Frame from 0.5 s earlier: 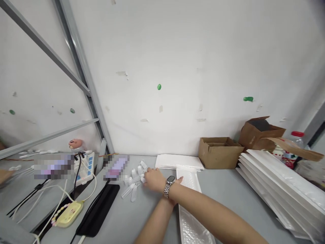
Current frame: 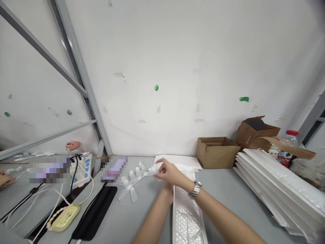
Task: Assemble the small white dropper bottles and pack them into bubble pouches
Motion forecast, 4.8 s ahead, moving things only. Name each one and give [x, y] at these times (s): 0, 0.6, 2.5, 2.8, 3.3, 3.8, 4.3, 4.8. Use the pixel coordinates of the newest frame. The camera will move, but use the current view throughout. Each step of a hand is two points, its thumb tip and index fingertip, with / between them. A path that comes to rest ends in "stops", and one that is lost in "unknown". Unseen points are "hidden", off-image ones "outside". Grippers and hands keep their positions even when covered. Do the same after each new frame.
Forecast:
small white dropper bottle: [155, 167] [192, 167] hidden hidden hidden hidden hidden hidden
small white dropper bottle: [149, 174] [149, 174] [175, 167] [202, 172] hidden hidden hidden hidden
left hand: [179, 174]/[179, 174] [186, 177]/[187, 176] [191, 183]/[192, 187] [193, 183]/[193, 183] [192, 181]/[196, 186] [187, 177]/[189, 180] [198, 191]/[196, 188] [195, 187]/[195, 189]
right hand: [158, 174]/[157, 163] [193, 163]/[192, 167] [176, 159]/[176, 162] [207, 165]/[205, 164] [196, 175]/[198, 175] [198, 174]/[199, 175] [197, 179]/[195, 182] [202, 175]/[195, 176]

